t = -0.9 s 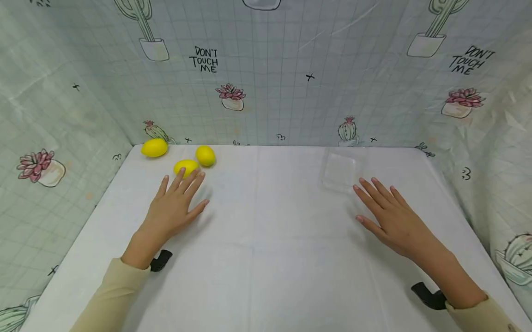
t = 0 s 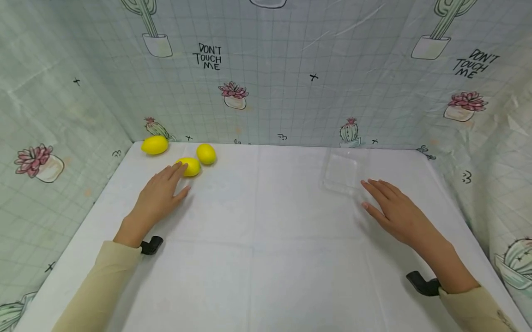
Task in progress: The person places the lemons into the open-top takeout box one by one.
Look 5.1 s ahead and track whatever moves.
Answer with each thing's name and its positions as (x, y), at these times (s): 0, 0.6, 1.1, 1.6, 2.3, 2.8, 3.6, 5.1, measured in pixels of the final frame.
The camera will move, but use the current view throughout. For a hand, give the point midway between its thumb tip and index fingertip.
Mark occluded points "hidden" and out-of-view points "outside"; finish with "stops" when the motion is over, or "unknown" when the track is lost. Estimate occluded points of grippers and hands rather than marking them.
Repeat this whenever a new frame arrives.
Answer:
yellow lemon: (189, 167) (189, 168) (191, 172) (192, 175) (189, 180) (190, 181) (194, 174) (238, 167)
left hand: (184, 178) (187, 169) (192, 169) (191, 174) (188, 182) (189, 181) (193, 174) (239, 168)
right hand: (362, 195) (368, 167) (364, 170) (362, 170) (361, 169) stops

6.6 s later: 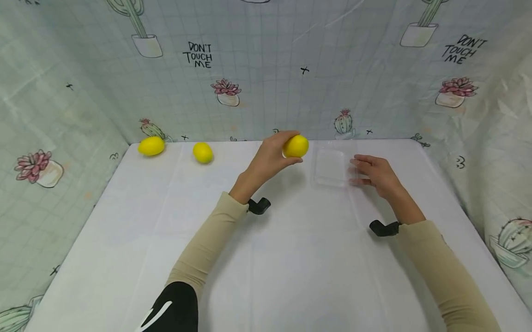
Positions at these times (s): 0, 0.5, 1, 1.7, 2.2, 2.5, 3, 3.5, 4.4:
yellow lemon: (296, 147) (300, 143) (303, 144) (310, 146) (313, 146) (318, 145) (324, 140) (328, 139) (329, 154)
left hand: (299, 148) (304, 146) (307, 145) (314, 148) (316, 147) (320, 145) (325, 141) (331, 139) (309, 134)

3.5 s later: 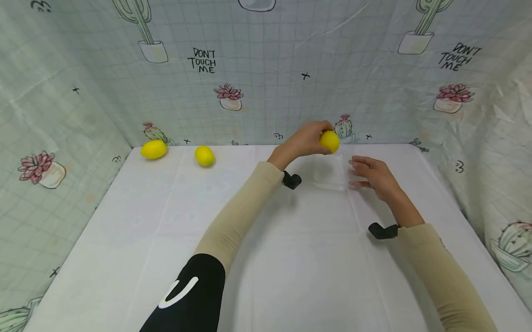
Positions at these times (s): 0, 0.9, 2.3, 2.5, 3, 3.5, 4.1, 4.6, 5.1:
yellow lemon: (329, 142) (328, 157) stops
yellow lemon: (154, 149) (154, 149) (156, 148) (163, 151) (163, 158) (166, 162) (165, 164) (170, 162) (172, 167)
left hand: (332, 143) (310, 137) (149, 149) (151, 148) (156, 157) (163, 162) (163, 166) (171, 165) (171, 169)

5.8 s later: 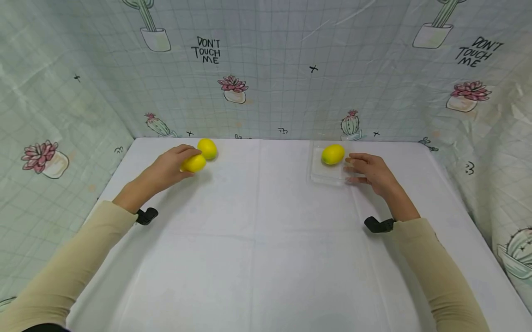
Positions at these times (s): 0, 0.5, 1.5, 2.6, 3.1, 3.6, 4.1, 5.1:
yellow lemon: (194, 163) (203, 165) (232, 168) (261, 172) (276, 172) (289, 172) (304, 168) (320, 143)
left hand: (193, 165) (203, 168) (233, 171) (264, 175) (281, 175) (293, 175) (309, 171) (326, 143)

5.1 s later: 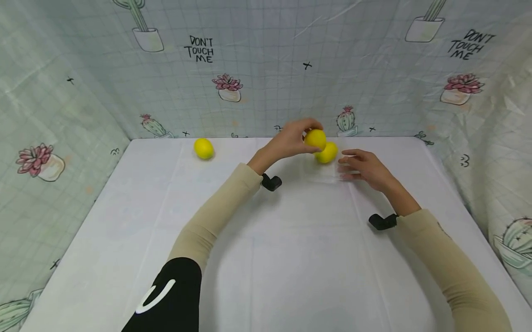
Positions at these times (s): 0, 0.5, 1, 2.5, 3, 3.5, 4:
yellow lemon: (315, 140) (316, 142) (314, 144) (317, 163) stops
left hand: (320, 140) (321, 141) (320, 143) (274, 132) (211, 137) (200, 146) (203, 148)

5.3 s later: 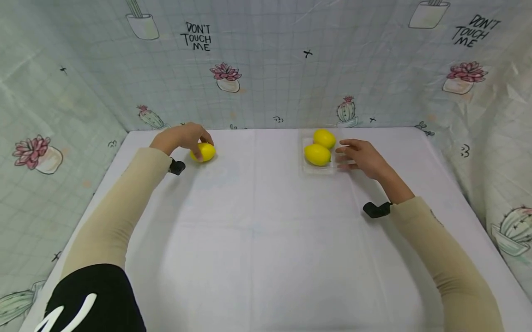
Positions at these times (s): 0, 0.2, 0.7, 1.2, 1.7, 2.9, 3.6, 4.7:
yellow lemon: (203, 152) (203, 153) (208, 152) (227, 146) (238, 146) (269, 147) (291, 138) (306, 133)
left hand: (205, 153) (205, 153) (208, 154) (228, 149) (239, 151) (273, 150) (295, 142) (310, 134)

